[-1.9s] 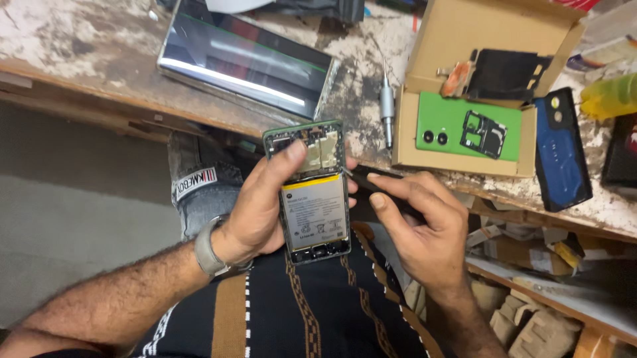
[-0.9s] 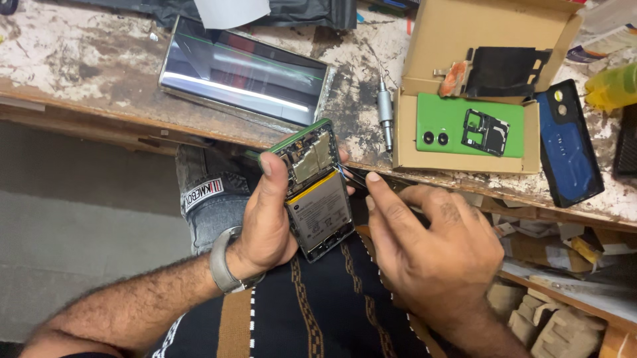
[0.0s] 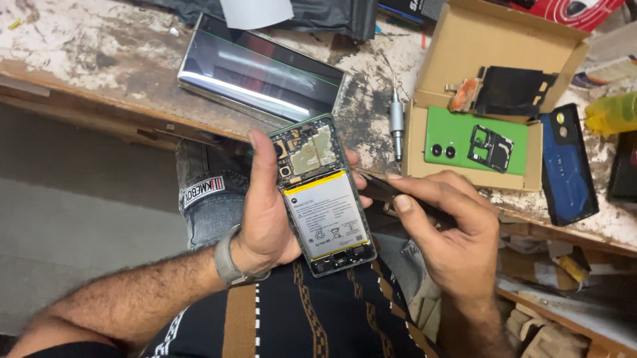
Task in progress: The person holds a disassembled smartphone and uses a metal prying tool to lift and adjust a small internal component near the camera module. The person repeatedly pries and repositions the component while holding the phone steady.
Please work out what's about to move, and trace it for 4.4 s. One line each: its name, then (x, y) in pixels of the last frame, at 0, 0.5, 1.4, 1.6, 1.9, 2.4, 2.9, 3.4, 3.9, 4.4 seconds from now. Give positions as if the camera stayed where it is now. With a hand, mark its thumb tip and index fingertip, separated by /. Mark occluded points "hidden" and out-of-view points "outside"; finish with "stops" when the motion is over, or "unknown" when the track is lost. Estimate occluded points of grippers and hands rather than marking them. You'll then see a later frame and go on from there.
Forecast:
opened green smartphone with exposed battery: (320, 195) (307, 190) (321, 185) (321, 178) (328, 171) (333, 169) (341, 174) (338, 165) (337, 161) (326, 160)
black metal tweezers: (403, 199) (398, 197) (379, 179) (373, 175) (373, 181) (383, 183) (410, 173) (386, 179) (383, 178) (400, 184)
left hand: (248, 137)/(350, 160) (231, 167)/(322, 137) (268, 217)/(323, 143) (262, 213)/(316, 132) (264, 217)/(313, 121) (257, 208)/(326, 125) (279, 220)/(339, 131) (274, 212)/(326, 118) (270, 202)/(332, 117) (236, 159)/(341, 108)
right hand: (398, 200)/(399, 176) (397, 205)/(408, 175) (392, 206)/(394, 177) (377, 196)/(388, 169) (369, 189)/(380, 168) (377, 190)/(390, 172) (414, 188)/(413, 163) (382, 187)/(392, 170) (376, 183)/(385, 168) (392, 192)/(408, 164)

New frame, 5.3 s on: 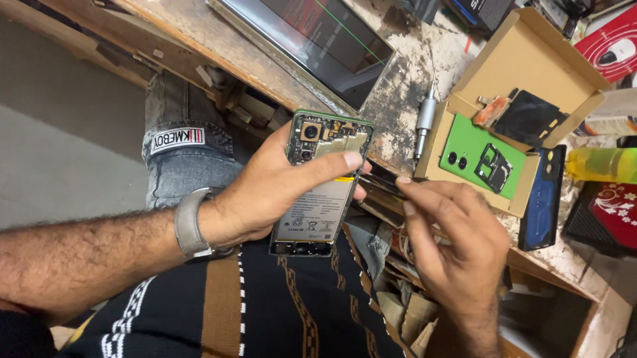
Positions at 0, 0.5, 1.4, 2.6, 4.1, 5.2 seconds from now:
opened green smartphone with exposed battery: (320, 185) (324, 185) (329, 188) (331, 188) (339, 199) (306, 231)
black metal tweezers: (396, 188) (399, 184) (400, 184) (389, 161) (392, 184) (549, 142)
left hand: (344, 161)/(351, 142) (346, 179)/(346, 135) (359, 192)/(350, 140) (359, 195)/(353, 143) (355, 209)/(365, 162) (316, 221)/(327, 194)
right hand: (410, 204)/(409, 182) (414, 203)/(414, 176) (408, 208)/(400, 177) (419, 163)/(396, 157) (422, 184)/(405, 178) (538, 157)/(554, 136)

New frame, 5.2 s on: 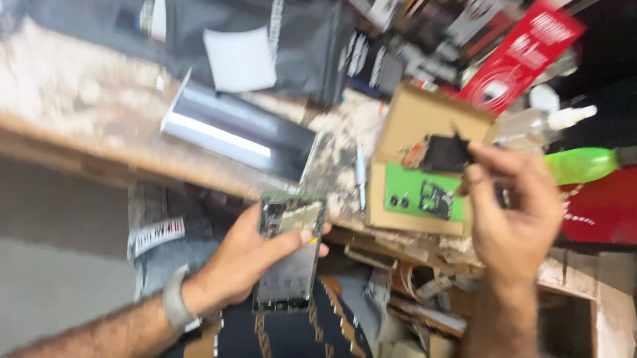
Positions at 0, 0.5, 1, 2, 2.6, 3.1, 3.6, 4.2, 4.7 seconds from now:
opened green smartphone with exposed battery: (290, 250) (285, 306) (319, 174) (321, 198) (317, 197) (321, 188) (319, 191) (319, 189) (317, 195)
black metal tweezers: (476, 159) (426, 106) (378, 55) (381, 91) stops
left hand: (298, 239)/(307, 216) (294, 260)/(305, 243) (340, 150)/(352, 120) (343, 174)/(359, 160) (339, 174)/(356, 158) (325, 173)/(342, 149) (319, 169)/(336, 139) (318, 171)/(337, 143) (323, 176)/(340, 151)
right hand: (472, 172)/(479, 155) (321, 265)/(316, 249) (371, 70)/(375, 60) (360, 153)/(358, 137) (358, 154)/(354, 136) (364, 145)/(360, 130) (363, 89)/(346, 61) (368, 113)/(334, 92) (372, 151)/(364, 136)

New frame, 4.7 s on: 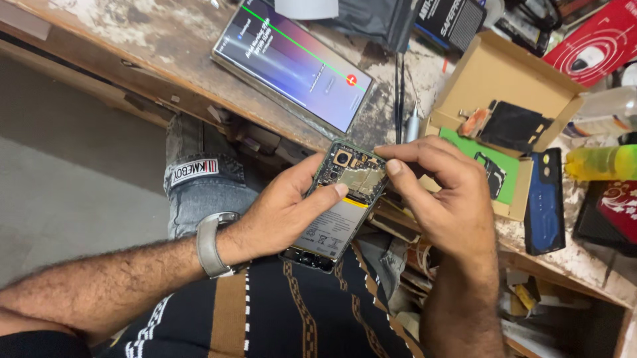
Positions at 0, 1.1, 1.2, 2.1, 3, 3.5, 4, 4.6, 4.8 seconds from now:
left hand: (342, 189)/(358, 163) (334, 189)/(343, 154) (335, 189)/(343, 153) (343, 199)/(352, 178) (350, 192)/(362, 170) (350, 190)/(364, 169) (351, 191)/(369, 168) (349, 195)/(374, 177) (349, 195)/(374, 174)
right hand: (390, 165)/(383, 149) (387, 174)/(381, 156) (387, 174)/(380, 156) (389, 172)/(380, 154) (386, 195)/(389, 183) (389, 187)/(389, 178) (387, 180)/(388, 169) (394, 189)/(392, 181) (398, 190)/(400, 183)

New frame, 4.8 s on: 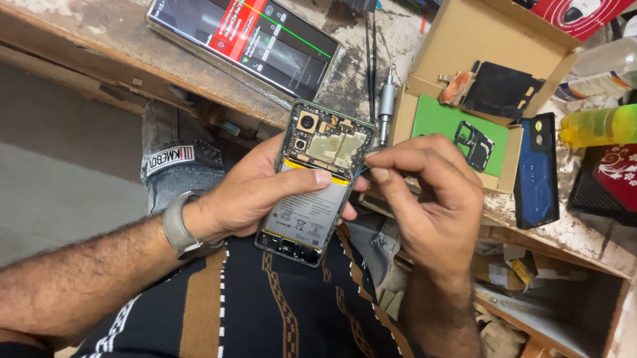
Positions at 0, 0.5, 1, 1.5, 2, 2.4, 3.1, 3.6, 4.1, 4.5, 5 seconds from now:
opened green smartphone with exposed battery: (316, 183) (314, 178) (311, 179) (315, 176) (323, 173) (324, 173) (322, 175) (323, 174) (323, 173) (323, 172) (321, 166)
left hand: (321, 175)/(350, 149) (326, 173)/(344, 145) (326, 172)/(342, 143) (327, 173)/(343, 141) (332, 178)/(339, 126) (331, 179)/(341, 133) (332, 180)/(343, 133) (333, 181)/(342, 134) (332, 180)/(342, 130) (331, 182)/(343, 129) (327, 177)/(339, 131)
right hand: (375, 166)/(377, 158) (372, 160)/(373, 150) (370, 163)/(375, 147) (360, 167)/(369, 159) stops

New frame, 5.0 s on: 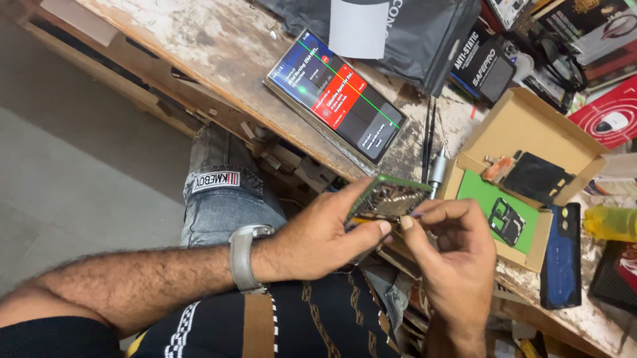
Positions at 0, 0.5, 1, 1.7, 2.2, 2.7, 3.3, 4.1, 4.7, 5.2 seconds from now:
opened green smartphone with exposed battery: (378, 216) (346, 219) (336, 218) (337, 214) (350, 228) (365, 232) (368, 226) (379, 225) (376, 225) (369, 224)
left hand: (385, 227)/(398, 188) (357, 218)/(376, 185) (346, 215)/(362, 186) (347, 210)/(365, 180) (360, 229)/(375, 199) (375, 230)/(391, 203) (381, 223)/(390, 197) (389, 228)/(401, 202) (387, 226)/(402, 198) (384, 223)/(397, 196)
right hand: (407, 220)/(428, 216) (431, 166)/(423, 145) (378, 99)/(358, 66) (458, 163)/(458, 137) (468, 312)/(482, 300) (459, 327)/(476, 319) (424, 255)/(444, 242) (408, 222)/(426, 218) (419, 222)/(432, 211) (414, 229)/(424, 208)

